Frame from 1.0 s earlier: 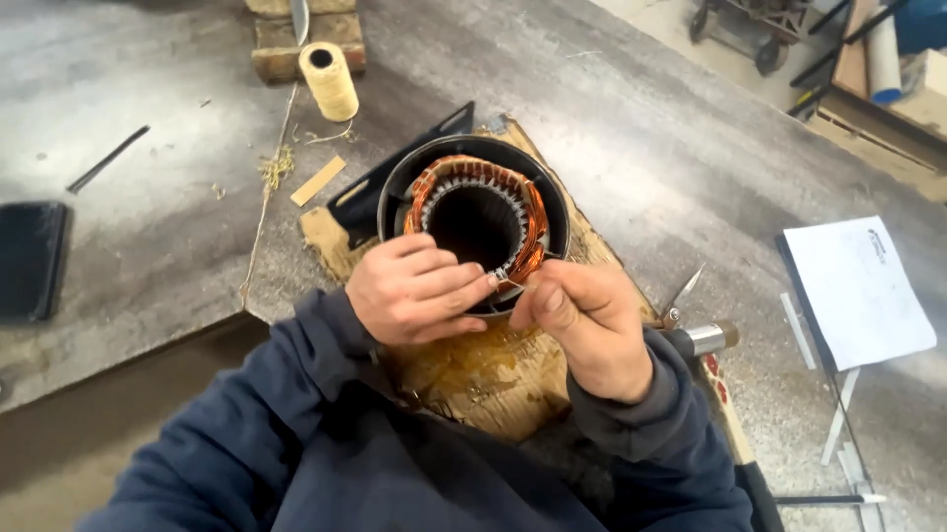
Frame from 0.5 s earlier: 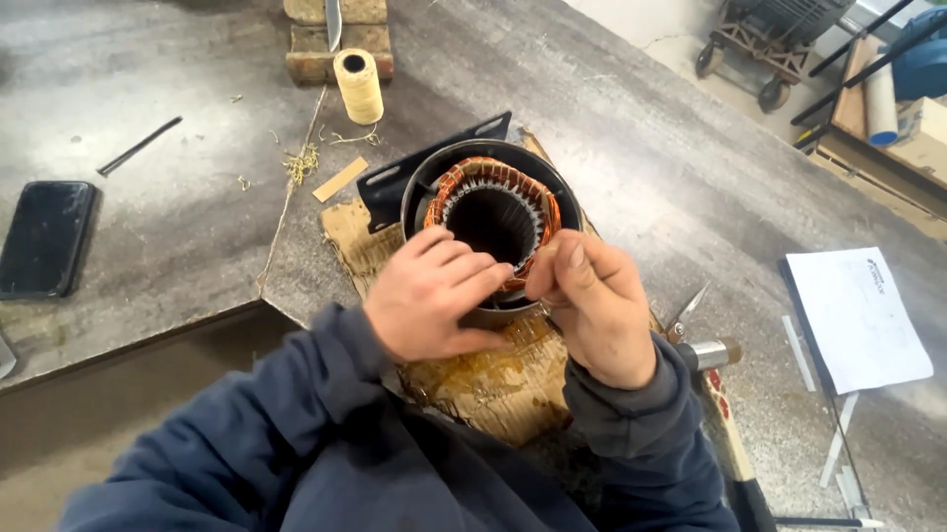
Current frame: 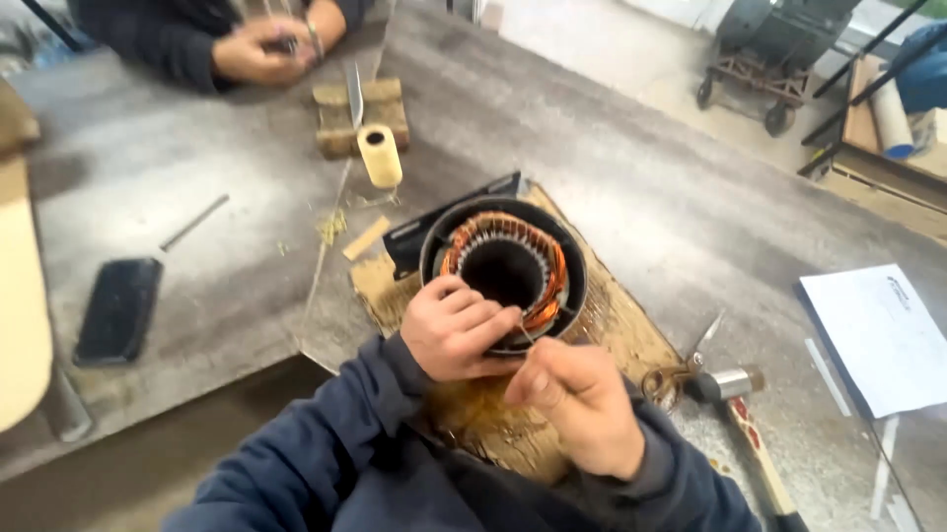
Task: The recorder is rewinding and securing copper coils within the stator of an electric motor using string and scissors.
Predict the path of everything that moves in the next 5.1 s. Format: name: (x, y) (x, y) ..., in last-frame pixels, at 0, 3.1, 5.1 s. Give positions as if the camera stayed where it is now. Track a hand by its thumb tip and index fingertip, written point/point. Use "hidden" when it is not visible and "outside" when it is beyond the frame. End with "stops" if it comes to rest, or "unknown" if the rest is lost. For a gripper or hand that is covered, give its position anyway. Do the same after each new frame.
left hand: (519, 343)/(512, 295) (473, 305)/(471, 300) (512, 342)/(526, 316)
right hand: (532, 369)/(523, 396) (531, 411)/(536, 409) unknown

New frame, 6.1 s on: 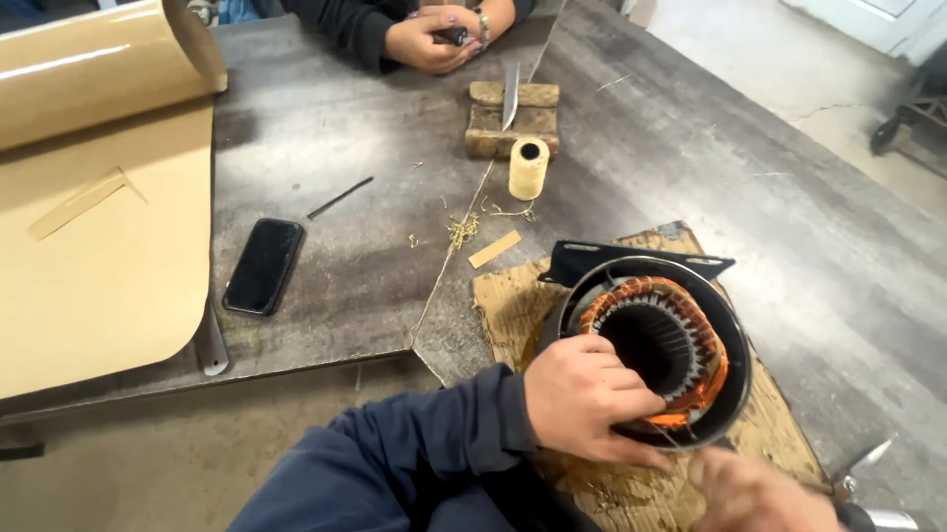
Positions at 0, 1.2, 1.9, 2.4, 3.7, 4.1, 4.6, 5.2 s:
length of cream lacing string: (676, 442) (649, 531) (724, 424) (857, 379) (793, 366) (789, 381) (783, 389) (779, 389)
left hand: (666, 457)/(648, 406) (650, 491)/(653, 484) (697, 412)/(678, 409) (714, 373)/(705, 374) (692, 361)/(677, 352) (689, 358)/(672, 351) (680, 364)/(666, 356) (679, 366)/(668, 359)
right hand: outside outside outside outside (738, 516)/(756, 497) (661, 501)/(684, 493) (629, 486)/(655, 484) (638, 480)/(662, 460)

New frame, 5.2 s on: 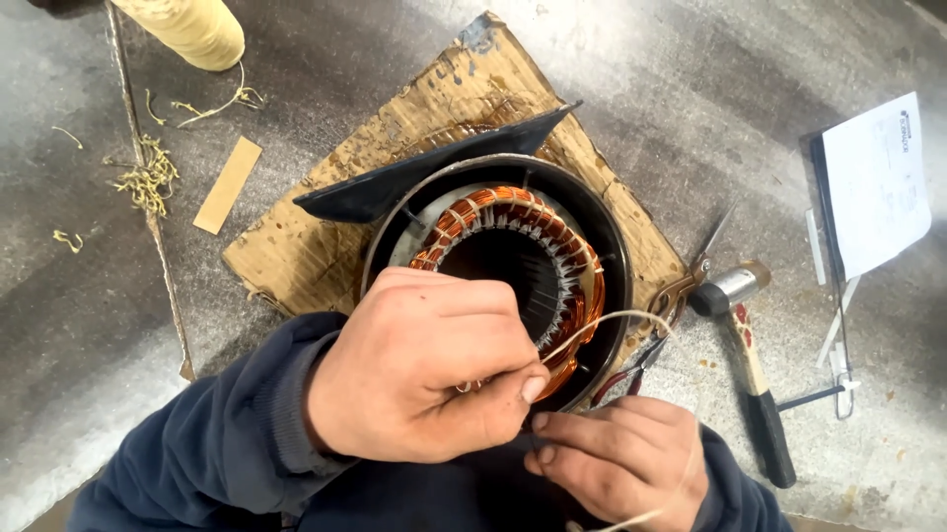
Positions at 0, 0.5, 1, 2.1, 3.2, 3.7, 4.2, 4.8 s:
length of cream lacing string: (651, 316) (649, 314) (651, 325) (650, 352) (580, 352) (600, 370) (677, 322) (595, 381)
thin copper wire lacing needle: hidden (555, 487) (550, 488) (533, 446) (644, 238) outside hidden hidden
left hand: (535, 380)/(518, 380) (532, 382)/(517, 382) (537, 388)/(522, 387) (535, 413)/(523, 411) (559, 460)/(544, 433) (557, 417)/(573, 411) (531, 401)/(551, 389) (567, 388)/(568, 374)
right hand: (531, 461)/(550, 448) (530, 441)/(554, 455) (521, 437)/(539, 442) (533, 464)/(543, 432) (698, 197)/(657, 198) outside/(904, 210) unknown

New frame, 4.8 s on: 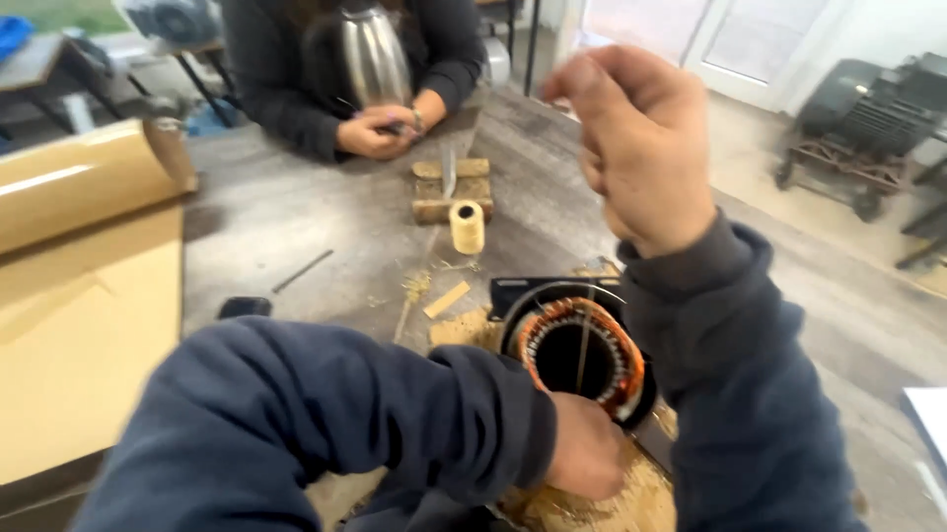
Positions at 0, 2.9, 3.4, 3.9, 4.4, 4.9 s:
motor stator with copper coils in black housing: (579, 359) (579, 359) (579, 359) (579, 359) (554, 318) (552, 337)
length of cream lacing string: (584, 343) hidden hidden (577, 423) (588, 410) (553, 434)
left hand: (584, 478)/(589, 473) (575, 395)/(564, 397) (581, 401)/(566, 402) (565, 409)/(572, 399) (572, 403)/(549, 365) (555, 415)/(538, 377)

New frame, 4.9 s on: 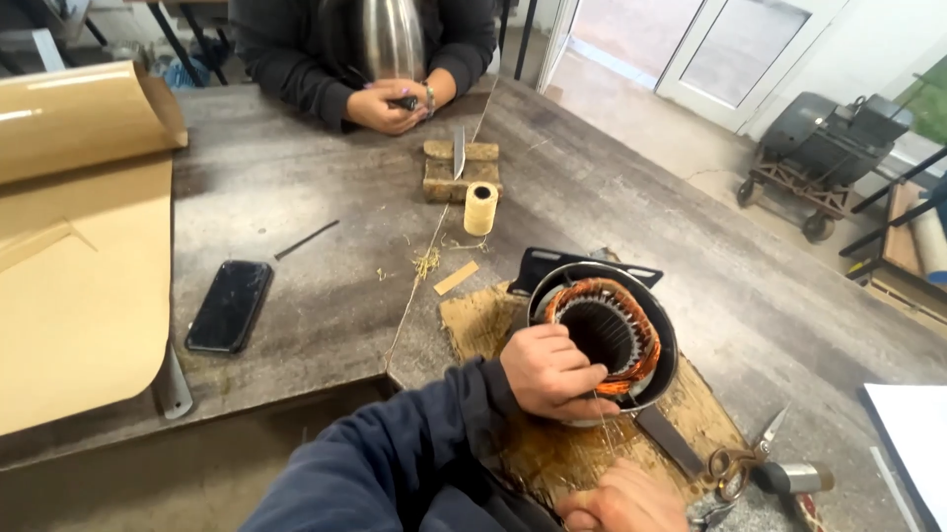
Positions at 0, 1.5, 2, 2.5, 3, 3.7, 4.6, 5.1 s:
motor stator with copper coils in black housing: (601, 337) (599, 310) (595, 303) (584, 317) (590, 328) (577, 328) (585, 318) (612, 320)
length of cream lacing string: (605, 429) (541, 382) (552, 378) (576, 378) (598, 377) (570, 375) (589, 392) (608, 425)
left hand: (614, 408)/(597, 373) (582, 367)/(579, 349) (584, 363)/(580, 347) (574, 370)/(578, 370) (596, 373)/(579, 373) (576, 390)/(577, 359) (579, 402)/(577, 370) (602, 405)/(604, 371)
right hand: (573, 528)/(568, 517) (604, 394)/(600, 369) (595, 393)/(596, 381) unknown

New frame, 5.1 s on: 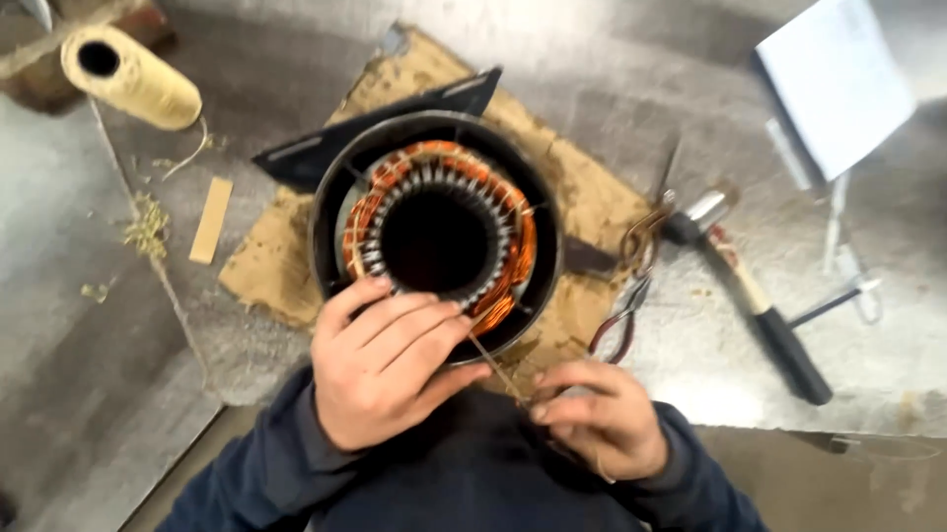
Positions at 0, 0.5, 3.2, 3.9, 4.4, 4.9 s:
motor stator with copper coils in black housing: (436, 236) (422, 217) (404, 295) (391, 201) (399, 177) (390, 271)
length of cream lacing string: (499, 369) (505, 393) hidden hidden (303, 377) (564, 300)
left hand: (480, 363)/(461, 326) (491, 344)/(452, 320) (460, 349)/(427, 375) (490, 347)/(497, 302) (492, 367)/(499, 324) (462, 371)/(426, 376)
right hand: (559, 441)/(549, 429) (612, 409)/(608, 389) unknown

